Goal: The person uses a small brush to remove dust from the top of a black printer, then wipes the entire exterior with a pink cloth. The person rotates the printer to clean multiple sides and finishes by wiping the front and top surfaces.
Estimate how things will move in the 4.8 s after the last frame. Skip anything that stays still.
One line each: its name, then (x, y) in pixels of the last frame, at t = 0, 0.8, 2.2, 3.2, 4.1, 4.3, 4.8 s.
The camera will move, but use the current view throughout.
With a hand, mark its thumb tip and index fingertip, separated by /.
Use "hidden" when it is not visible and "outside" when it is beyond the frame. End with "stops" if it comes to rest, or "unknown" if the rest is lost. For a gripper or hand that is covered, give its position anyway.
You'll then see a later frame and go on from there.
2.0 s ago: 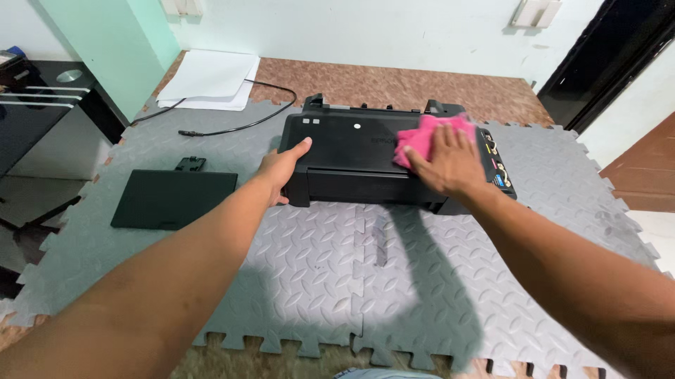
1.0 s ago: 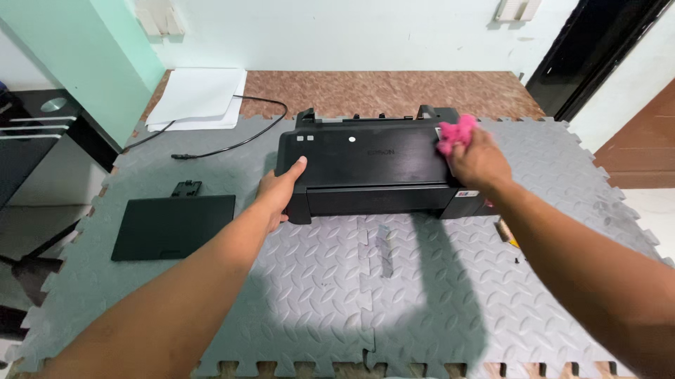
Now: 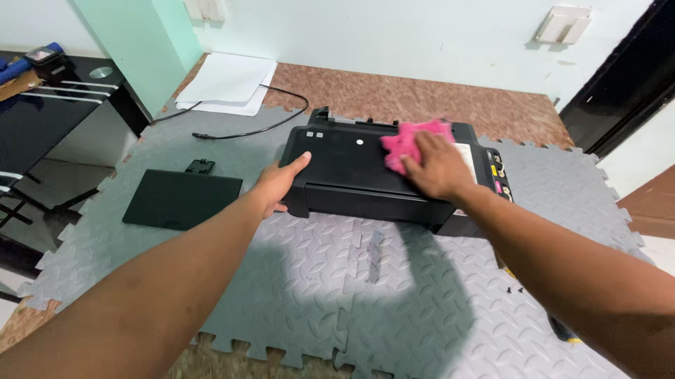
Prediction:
pink cloth: (409, 141) (487, 191) (449, 127) (481, 176) (485, 221) (486, 200) (346, 188)
black printer front cover flap: (376, 202) (376, 202) (376, 202) (376, 202) (377, 187) stops
left hand: (307, 155)/(295, 163) (305, 159)/(291, 166) (309, 157)/(295, 166) (316, 174)/(311, 203) (318, 176)/(312, 168) (308, 166)/(295, 174) (313, 165)/(298, 179)
right hand: (404, 157)/(419, 135) (488, 197)/(491, 195) (445, 139)/(458, 123) (483, 181)/(488, 178) (493, 214)/(491, 205) (490, 203)/(490, 194) (351, 217)/(343, 188)

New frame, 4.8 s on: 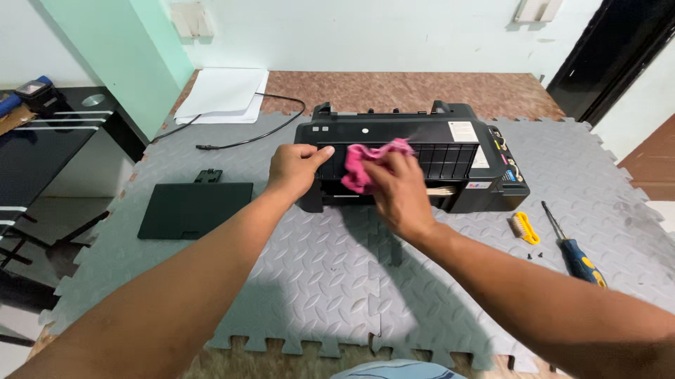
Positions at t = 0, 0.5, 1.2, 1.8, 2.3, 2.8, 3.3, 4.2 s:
pink cloth: (368, 164) (361, 166) (356, 170) (386, 175) (335, 178) (434, 179) (443, 179) (353, 170)
left hand: (332, 149)/(318, 166) (326, 154)/(321, 169) (327, 160)/(318, 175) (318, 160)/(317, 171) stops
right hand: (376, 191)/(366, 164) (369, 194)/(354, 168) (364, 197)/(349, 177) (401, 207)/(379, 178) (351, 205)/(325, 178) (451, 204)/(430, 176) (449, 206)/(440, 178) (367, 190)/(349, 162)

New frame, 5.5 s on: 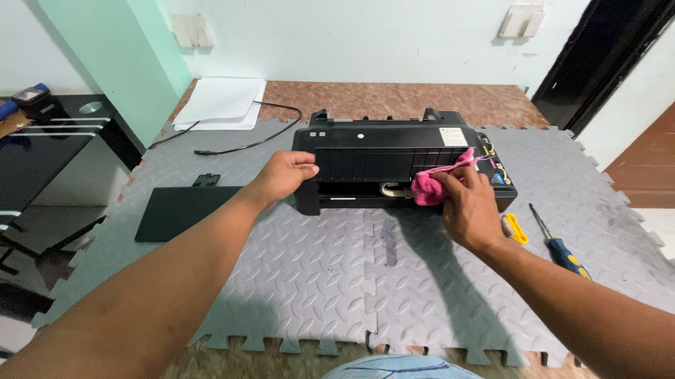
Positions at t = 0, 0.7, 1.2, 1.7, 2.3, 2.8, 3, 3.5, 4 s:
pink cloth: (433, 182) (377, 181) (430, 184) (418, 189) (415, 189) (426, 190) (417, 191) (434, 191) (432, 192)
right hand: (451, 202)/(435, 174) (385, 209)/(366, 177) (442, 209)/(428, 178) (433, 210)/(422, 180) (429, 207)/(417, 179) (440, 206)/(434, 179) (428, 206)/(425, 178) (445, 208)/(442, 178) (443, 210)/(441, 178)

